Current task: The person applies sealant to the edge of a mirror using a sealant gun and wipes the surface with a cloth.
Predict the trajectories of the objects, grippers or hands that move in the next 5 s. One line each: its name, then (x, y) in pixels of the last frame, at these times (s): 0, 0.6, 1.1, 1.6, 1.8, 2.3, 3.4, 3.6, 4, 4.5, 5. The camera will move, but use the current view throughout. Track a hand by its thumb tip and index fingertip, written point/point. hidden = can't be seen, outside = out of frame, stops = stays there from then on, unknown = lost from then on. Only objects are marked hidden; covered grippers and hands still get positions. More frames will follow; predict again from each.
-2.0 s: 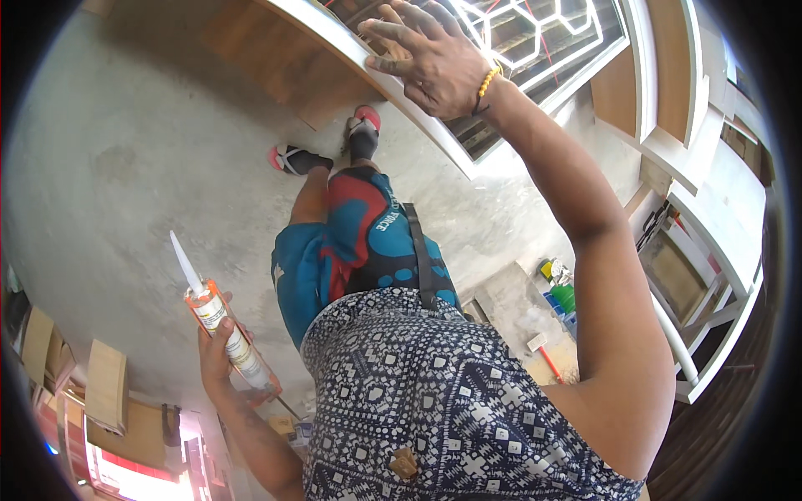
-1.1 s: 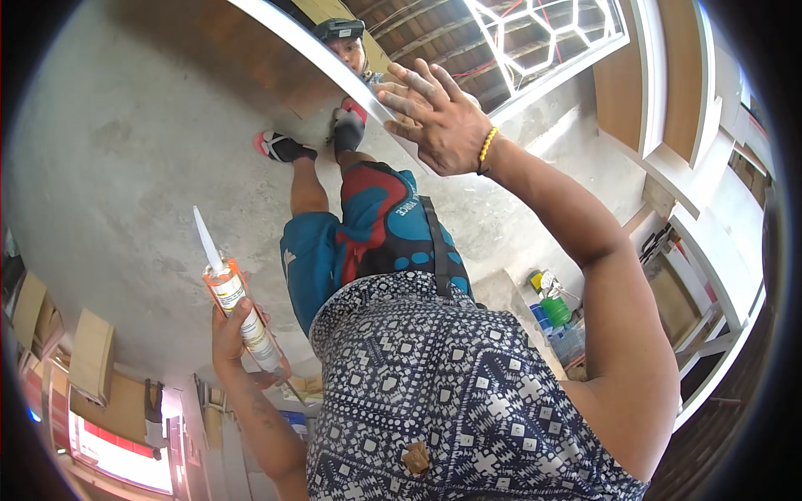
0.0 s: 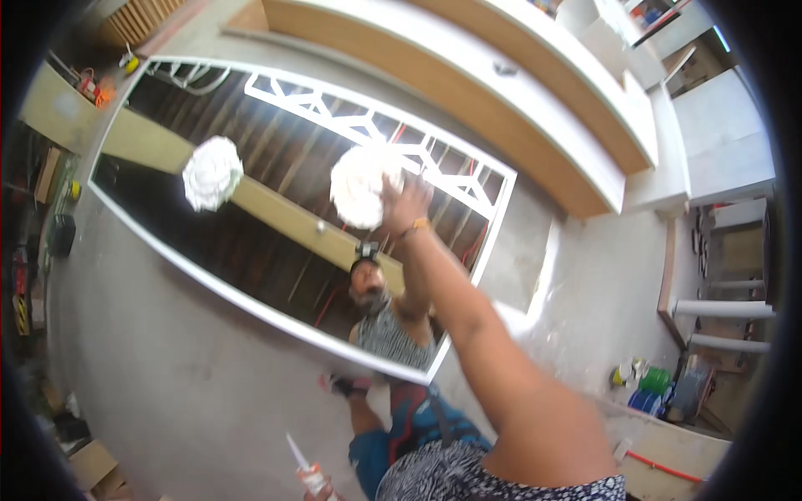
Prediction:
orange sealant gun with white cartridge: (317, 486) outside outside outside (261, 490) (148, 433) (36, 199) (43, 148) (60, 89) hidden hidden
round white cloth: (366, 185) (368, 181) (393, 200) (265, 198) (189, 176) (116, 159) (152, 104) (170, 96) (143, 37) hidden hidden
left hand: (327, 484)/(329, 482) (339, 485)/(339, 486) (345, 496)/(350, 497) outside (261, 491)/(269, 494) (149, 428)/(156, 432) (41, 189)/(43, 191) (47, 142)/(50, 143) (65, 84)/(69, 82) unknown
right hand: (385, 198)/(385, 175) (392, 185)/(394, 181) (420, 189)/(422, 184) (316, 182)/(317, 175) (239, 159)/(240, 153) (145, 149)/(145, 145) (165, 109)/(176, 110) (182, 104)/(191, 106) (150, 47)/(154, 44) unknown

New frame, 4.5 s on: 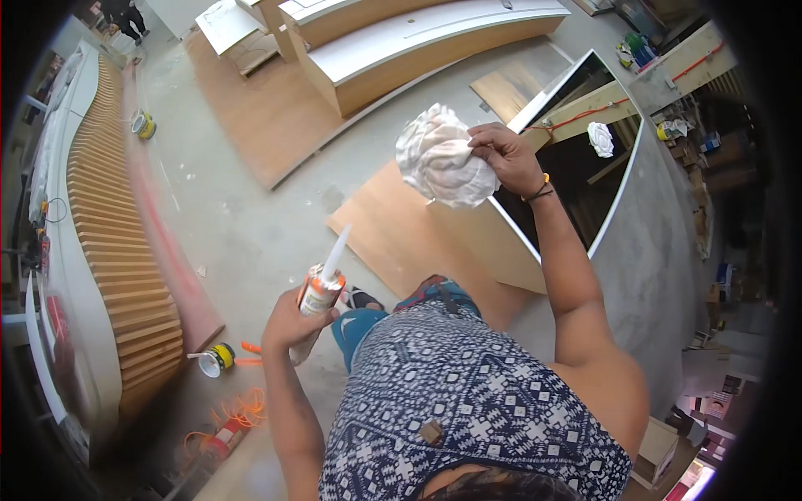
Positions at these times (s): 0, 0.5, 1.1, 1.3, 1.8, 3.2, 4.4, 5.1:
orange sealant gun with white cartridge: (315, 304) (307, 301) (287, 272) (284, 267) (288, 231) (429, 37) (590, 48) (603, 65)
round white cloth: (445, 158) (375, 188) (315, 196) (313, 199) (308, 168) (546, 152) (585, 140) (585, 140)
left hand: (336, 315)/(329, 301) (343, 320)/(326, 296) (310, 281)/(303, 269) (299, 272)/(294, 261) (304, 233)/(303, 226) (445, 43)/(443, 45) (588, 38)/(592, 47) (603, 52)/(606, 60)
right hand: (478, 152)/(475, 144) (436, 186)/(394, 170) (339, 193)/(324, 182) (331, 198)/(328, 193) (331, 176)/(329, 169) (560, 165)/(558, 170) (603, 60)/(592, 69) (619, 76)/(606, 73)

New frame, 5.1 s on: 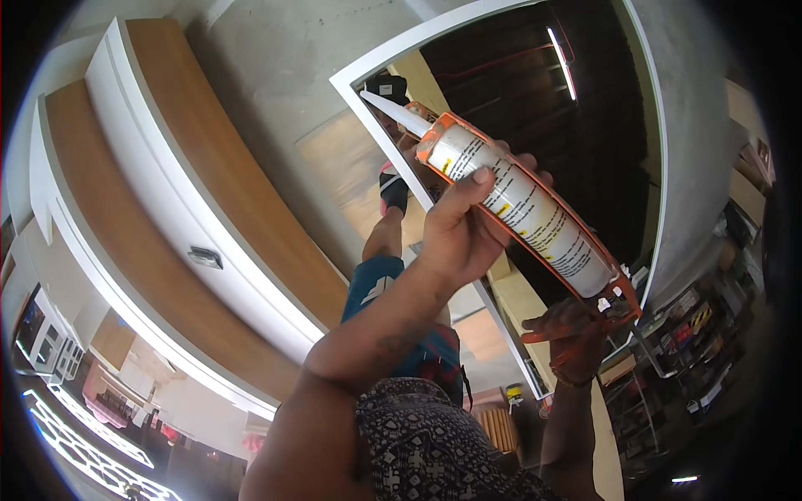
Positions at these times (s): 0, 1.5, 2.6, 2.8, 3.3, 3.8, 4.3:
orange sealant gun with white cartridge: (526, 213) (534, 209) (556, 206) (550, 196) (556, 196) (558, 197) (559, 213)
left hand: (479, 163)/(511, 154) (467, 154)/(513, 145) (474, 173)/(523, 141) (465, 158)/(515, 132) (470, 161)/(523, 132) (474, 159)/(522, 134) (480, 176)/(525, 153)
right hand: (609, 326)/(572, 319) (609, 327)/(584, 327) (662, 321)/(644, 325) (661, 321)/(644, 331) (666, 316)/(652, 330) (667, 322)/(650, 330) (663, 330)/(647, 332)

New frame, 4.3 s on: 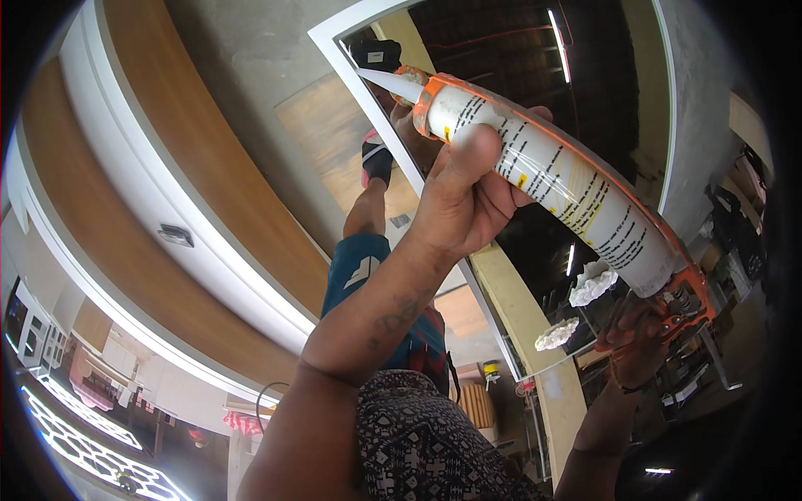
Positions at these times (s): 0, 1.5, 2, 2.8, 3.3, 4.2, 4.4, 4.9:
orange sealant gun with white cartridge: (560, 182) (576, 267) (574, 286) (574, 284) (575, 295) (571, 316) (569, 322) (565, 332)
left hand: (474, 125)/(527, 108) (524, 239)/(559, 216) (530, 265)/(560, 243) (526, 269)/(561, 250) (531, 284)/(567, 261) (534, 310)/(564, 288) (535, 315)/(563, 295) (537, 326)/(562, 307)
right hand: (661, 323)/(644, 323) (644, 346)/(625, 361) (633, 360)/(618, 368) (629, 351)/(618, 348) (630, 365)/(621, 368) (624, 376)/(608, 378) (608, 380)/(604, 380) (607, 387)/(596, 385)

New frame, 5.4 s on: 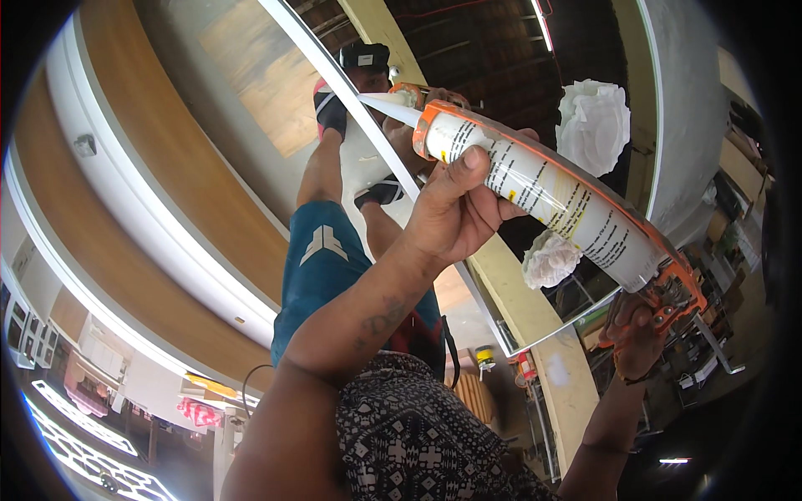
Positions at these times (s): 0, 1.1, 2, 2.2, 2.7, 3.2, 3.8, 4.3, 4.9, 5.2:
orange sealant gun with white cartridge: (553, 194) (553, 234) (555, 262) (554, 270) (553, 289) (555, 296) (555, 306) (558, 321) (551, 316) (552, 314)
left hand: (473, 156)/(515, 127) (482, 193)/(522, 166) (494, 238)/(529, 206) (496, 246)/(530, 216) (503, 271)/(534, 243) unknown
right hand: (647, 312)/(634, 312) (642, 345)/(621, 341) (627, 353)/(611, 353) (622, 356)/(607, 356) (611, 368)/(604, 370) (601, 377)/(598, 370) (605, 370)/(600, 361) (605, 382)/(597, 371) (604, 375)/(595, 378) (605, 367)/(594, 371)

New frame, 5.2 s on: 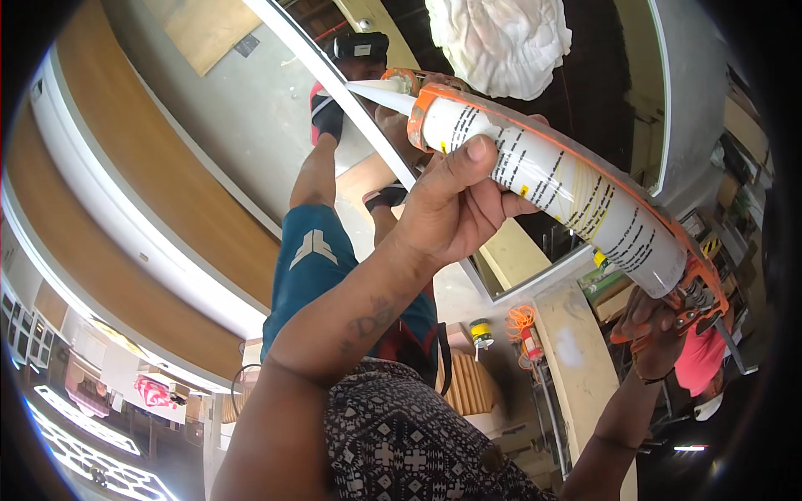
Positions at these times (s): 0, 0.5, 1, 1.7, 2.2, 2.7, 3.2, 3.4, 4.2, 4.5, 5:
orange sealant gun with white cartridge: (566, 187) (568, 193) (571, 220) (560, 290) (560, 312) (563, 309) (567, 302) (568, 306) (569, 326) (568, 330) (563, 335)
left hand: (476, 133)/(533, 118) (491, 148)/(528, 123) (512, 188)/(541, 158) (527, 281)/(544, 251) (529, 300)/(545, 274) (530, 300)/(550, 274) (535, 303)/(556, 277) (539, 304)/(556, 282) (541, 321)/(556, 304) (540, 326)/(554, 308) (539, 331)/(551, 313)
right hand: (670, 311)/(652, 321) (670, 310)/(650, 314) (664, 320)/(637, 328) (622, 356)/(616, 360) (616, 370)/(606, 377) (619, 375)/(608, 377) (622, 363)/(612, 363) (622, 366)/(611, 363) (615, 378)/(609, 379) (611, 380)/(606, 377) (603, 383)/(598, 374)

